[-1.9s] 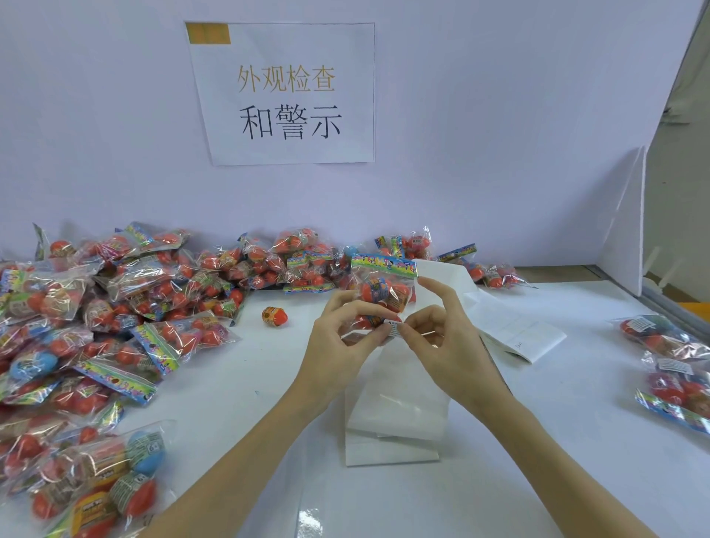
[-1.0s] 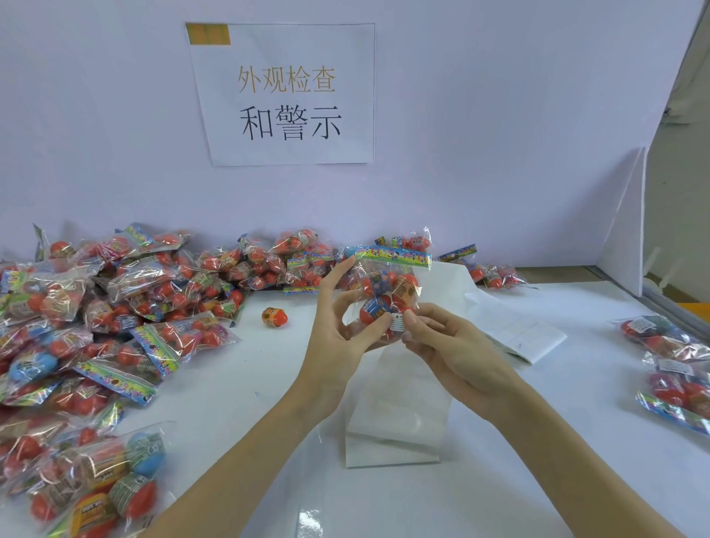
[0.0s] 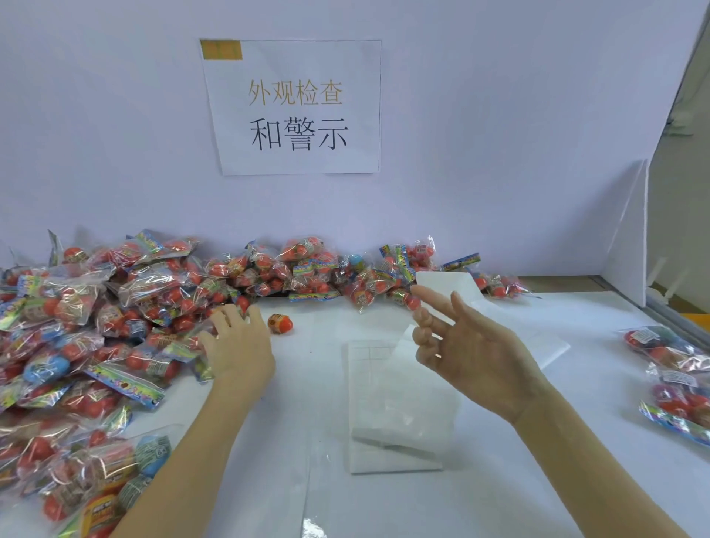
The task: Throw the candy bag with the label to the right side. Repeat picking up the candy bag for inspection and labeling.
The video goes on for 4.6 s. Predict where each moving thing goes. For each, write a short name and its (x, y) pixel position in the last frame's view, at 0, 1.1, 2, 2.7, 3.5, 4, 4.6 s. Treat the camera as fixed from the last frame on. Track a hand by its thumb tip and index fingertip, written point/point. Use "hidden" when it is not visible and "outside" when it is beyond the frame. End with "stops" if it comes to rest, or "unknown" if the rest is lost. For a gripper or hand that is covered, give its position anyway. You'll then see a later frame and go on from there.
clear bag of candy eggs: (197, 344) (391, 335) (393, 333) (403, 357) (403, 344) (384, 329) (387, 308)
left hand: (250, 349)/(244, 321) (382, 308)/(384, 307) (358, 310)/(373, 302) (380, 313)/(387, 321) (372, 309)/(379, 310) (351, 295)/(359, 304) (361, 304)/(371, 307)
right hand: (443, 295)/(405, 292) (416, 314)/(408, 311) (424, 309)/(408, 327) (432, 299)/(406, 321) (425, 305)/(436, 354) (409, 321)/(394, 328) (414, 315)/(398, 326)

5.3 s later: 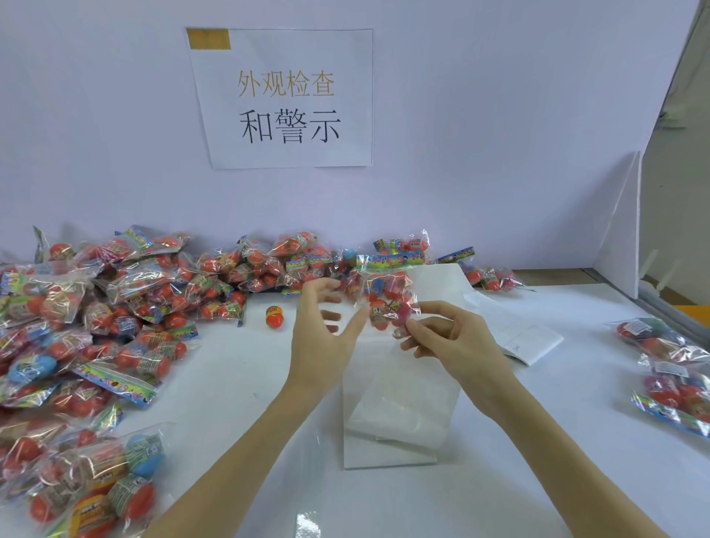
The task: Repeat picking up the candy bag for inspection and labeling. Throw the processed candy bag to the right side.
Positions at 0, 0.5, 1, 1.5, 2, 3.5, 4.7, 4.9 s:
clear bag of candy eggs: (387, 293) (375, 302) (378, 339) (369, 329) (379, 300) (376, 302) stops
white label sheet strip: (408, 380) (408, 380) (408, 380) (408, 380) (408, 380) (421, 342) (399, 353) (400, 354)
left hand: (363, 304)/(348, 287) (368, 306)/(375, 302) (356, 298)/(358, 307) (331, 289)/(331, 296) (377, 304)/(361, 297) (381, 345)/(378, 343) (372, 331)/(375, 339) (372, 331)/(376, 342)
right hand: (410, 323)/(408, 309) (401, 316)/(403, 310) (409, 321)/(408, 333) (387, 342)/(384, 335) (396, 329)/(388, 319) (407, 341)/(403, 334) (394, 346)/(384, 331) (394, 346)/(383, 335)

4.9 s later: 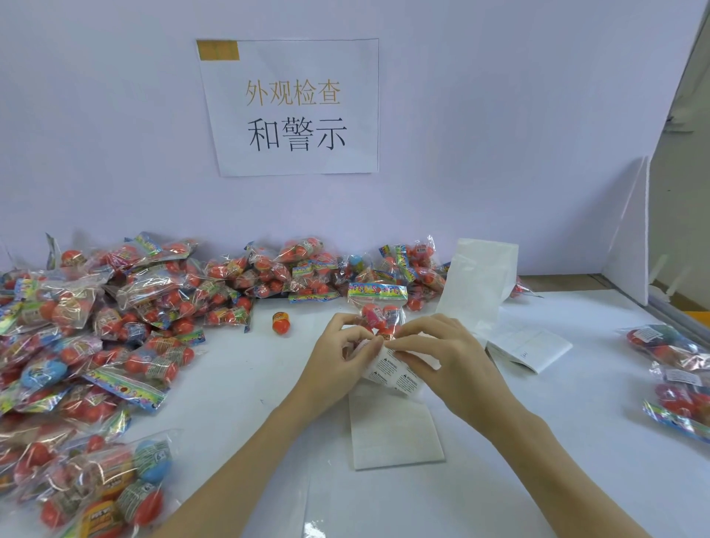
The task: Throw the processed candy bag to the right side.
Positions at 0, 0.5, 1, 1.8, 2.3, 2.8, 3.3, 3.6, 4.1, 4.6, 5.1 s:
clear bag of candy eggs: (378, 311) (354, 294) (384, 302) (390, 305) (390, 298) (397, 308) (388, 312) (396, 314) (494, 238) hidden hidden
white label sheet strip: (408, 363) (407, 355) (405, 371) (410, 370) (409, 368) (401, 371) (399, 377) (400, 378) (409, 365) stops
left hand: (379, 337)/(383, 349) (363, 316)/(367, 315) (400, 342)/(392, 293) (400, 333)/(396, 305) (400, 325)/(355, 263) (394, 326)/(378, 295) (388, 327)/(375, 299) (385, 317)/(377, 300) (334, 296)/(341, 298) (267, 326)/(248, 287) (240, 338)/(227, 320)
right hand: (400, 353)/(390, 342) (433, 310)/(422, 300) (409, 332)/(418, 283) (402, 335)/(418, 288) (403, 323)/(404, 316) (408, 331)/(409, 326) (421, 314)/(393, 327) (402, 333)/(396, 328) (500, 272)/(477, 255) (458, 294)/(420, 283) (445, 306)/(413, 297)

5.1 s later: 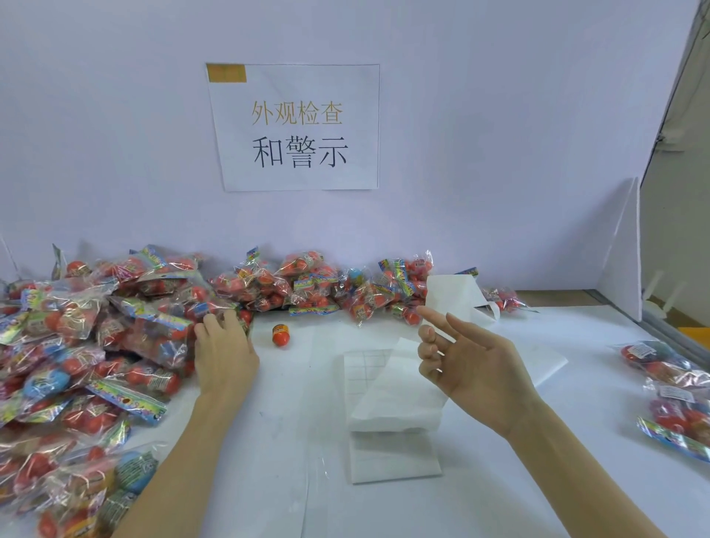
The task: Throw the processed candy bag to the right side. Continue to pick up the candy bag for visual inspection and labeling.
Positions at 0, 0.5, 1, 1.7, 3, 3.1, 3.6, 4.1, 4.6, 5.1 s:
clear bag of candy eggs: (211, 311) (219, 291) (323, 310) (382, 319) (391, 345) (390, 340) (290, 320) (376, 354) (399, 362) (393, 353)
clear bag of candy eggs: hidden hidden (319, 334) (376, 360) (327, 390) (334, 395) (289, 346) (268, 332) stops
left hand: (241, 350)/(228, 332) (228, 358)/(225, 317) (319, 310)/(326, 291) (367, 341)/(389, 339) (369, 321)/(360, 311) (381, 341)/(374, 326) (277, 286)/(253, 280) (366, 315)/(374, 321) (376, 324)/(381, 326) (360, 316)/(373, 322)
right hand: (442, 321)/(411, 312) (437, 327)/(407, 317) (421, 331)/(402, 317) (416, 328)/(396, 310) (378, 376)/(387, 341) (377, 368)/(377, 334) (385, 356)/(380, 343) (402, 336)/(396, 344) (425, 322)/(408, 333) (401, 342)/(399, 340)

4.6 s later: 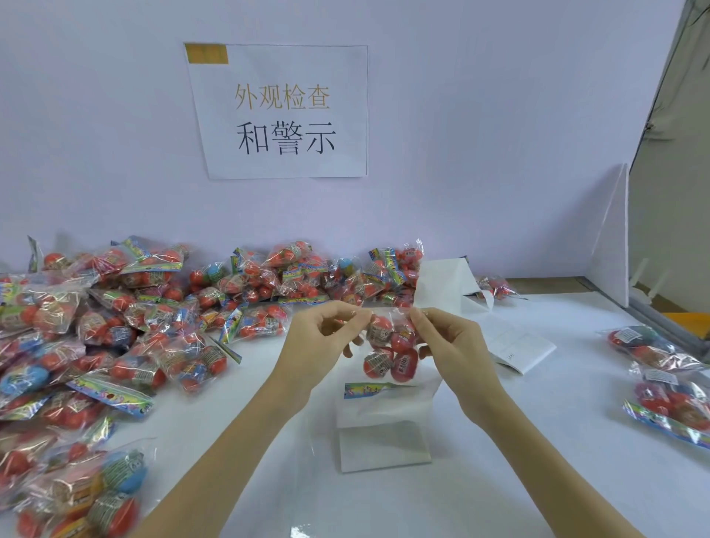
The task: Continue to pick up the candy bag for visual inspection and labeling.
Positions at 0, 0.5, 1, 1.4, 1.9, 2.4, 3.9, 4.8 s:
clear bag of candy eggs: (388, 351) (383, 342) (387, 341) (369, 319) (372, 311) (388, 327) (366, 318) (351, 315)
left hand: (365, 313)/(371, 315) (349, 305)/(363, 311) (355, 307)/(358, 321) (331, 291)/(341, 305) (356, 342)/(351, 303) (366, 342)/(392, 318) (334, 293)/(339, 296) (366, 322)/(345, 297)
right hand: (415, 311)/(397, 321) (390, 330)/(388, 329) (412, 307)/(395, 336) (395, 328)/(389, 338) (412, 315)/(404, 323) (425, 296)/(385, 335) (382, 342)/(370, 348) (395, 328)/(388, 309)

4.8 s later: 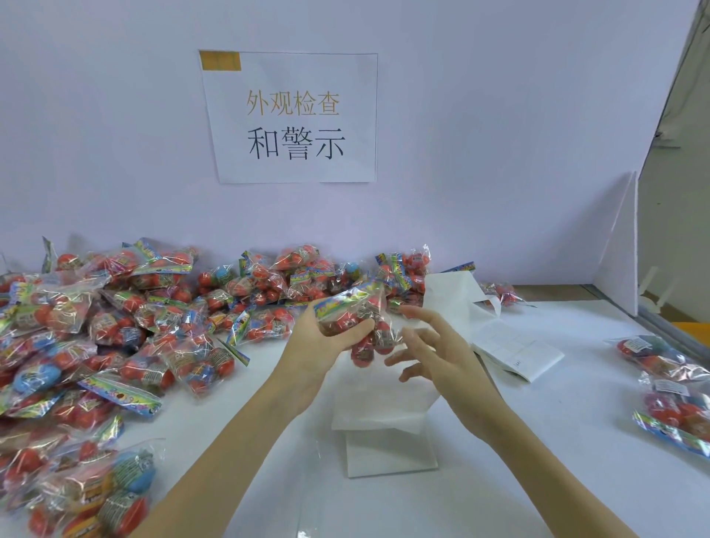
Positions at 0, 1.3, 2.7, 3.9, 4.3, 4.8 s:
clear bag of candy eggs: (358, 319) (363, 324) (360, 334) (379, 351) (366, 343) (363, 312)
left hand: (374, 327)/(353, 302) (333, 304)/(337, 306) (342, 303)/(346, 317) (352, 307)/(332, 355) (340, 296)/(325, 342) (356, 314)/(343, 279)
right hand: (403, 334)/(396, 314) (378, 346)/(384, 332) (395, 338)/(395, 374) (412, 321)/(392, 348) (388, 344)/(380, 338) (390, 341)/(389, 329)

